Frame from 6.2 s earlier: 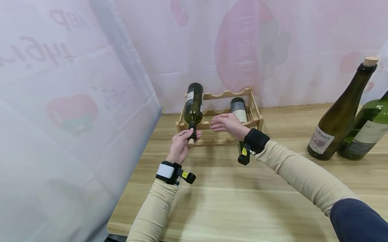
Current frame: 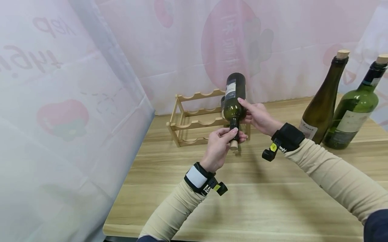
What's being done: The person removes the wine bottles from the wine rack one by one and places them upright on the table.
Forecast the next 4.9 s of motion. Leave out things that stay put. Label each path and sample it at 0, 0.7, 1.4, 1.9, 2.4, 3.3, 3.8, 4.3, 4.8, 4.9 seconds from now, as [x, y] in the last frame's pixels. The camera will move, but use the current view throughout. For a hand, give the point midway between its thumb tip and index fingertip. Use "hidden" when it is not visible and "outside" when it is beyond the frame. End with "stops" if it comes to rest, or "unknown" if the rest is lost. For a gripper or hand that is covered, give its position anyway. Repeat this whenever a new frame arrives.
dark green corked wine bottle: [235, 103] [238, 102] [235, 103] [236, 100] [234, 99] [236, 106] [239, 105] [244, 104] [250, 105] [250, 105]
left hand: [233, 129] [236, 127] [233, 127] [232, 124] [220, 118] [222, 108] [223, 107] [228, 107] [232, 111] [232, 112]
right hand: [233, 104] [238, 104] [228, 120] [226, 119] [230, 113] [233, 108] [237, 105] [242, 104] [249, 103] [249, 102]

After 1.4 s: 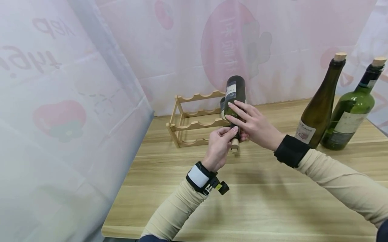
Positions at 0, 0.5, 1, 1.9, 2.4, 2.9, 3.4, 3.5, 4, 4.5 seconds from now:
dark green corked wine bottle: [235, 104] [236, 101] [234, 100] [236, 107] [239, 106] [244, 104] [250, 106] [250, 106] [251, 107] [253, 108]
left hand: [233, 127] [233, 125] [220, 118] [222, 108] [223, 108] [228, 107] [232, 112] [232, 113] [233, 116] [235, 121]
right hand: [228, 121] [226, 119] [230, 113] [234, 109] [237, 106] [243, 104] [249, 103] [249, 103] [249, 101] [252, 99]

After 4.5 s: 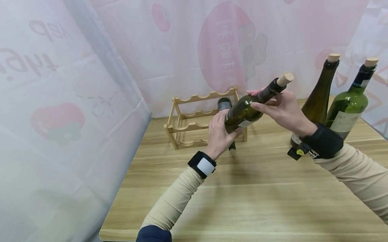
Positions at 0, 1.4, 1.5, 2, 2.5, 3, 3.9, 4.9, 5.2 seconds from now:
dark green corked wine bottle: [250, 109] [258, 111] [259, 111] [264, 112] [267, 113] [271, 114] [278, 115] [283, 117] [285, 117]
left hand: [232, 121] [242, 127] [243, 128] [248, 129] [251, 131] [255, 132] [262, 134] [268, 135] [269, 135]
right hand: [248, 100] [258, 95] [259, 95] [262, 95] [264, 95] [267, 96] [274, 97] [280, 97] [281, 97]

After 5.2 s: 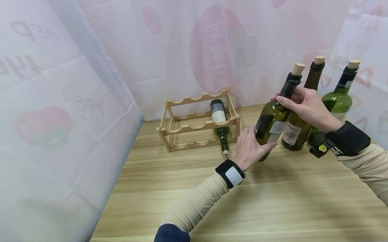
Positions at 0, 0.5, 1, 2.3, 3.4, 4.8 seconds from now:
dark green corked wine bottle: [275, 118] [278, 119] [281, 119] [288, 121] [294, 121] [304, 121]
left hand: [261, 136] [264, 136] [267, 138] [273, 140] [279, 140] [287, 141]
right hand: [271, 99] [274, 99] [277, 101] [284, 101] [291, 102] [300, 101]

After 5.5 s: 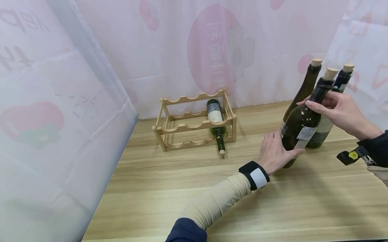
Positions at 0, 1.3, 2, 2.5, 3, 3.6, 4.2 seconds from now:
dark green corked wine bottle: [304, 123] [312, 124] [316, 125] [318, 125] [321, 126] [323, 126] [325, 127]
left hand: [287, 141] [294, 143] [298, 144] [300, 144] [303, 145] [306, 147] [309, 147]
right hand: [301, 103] [308, 104] [312, 105] [314, 106] [320, 106] stops

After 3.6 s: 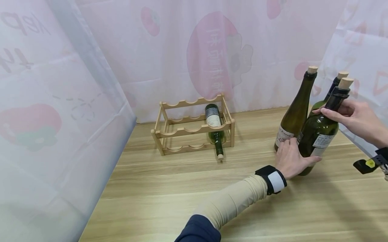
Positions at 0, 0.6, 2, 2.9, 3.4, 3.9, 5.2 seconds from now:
dark green corked wine bottle: [319, 131] [321, 131] [324, 133] [326, 135] stops
left hand: [303, 151] [306, 151] [309, 150] [310, 151] stops
right hand: [316, 111] [318, 111] [320, 114] [323, 116] [323, 116] [323, 117] [326, 117]

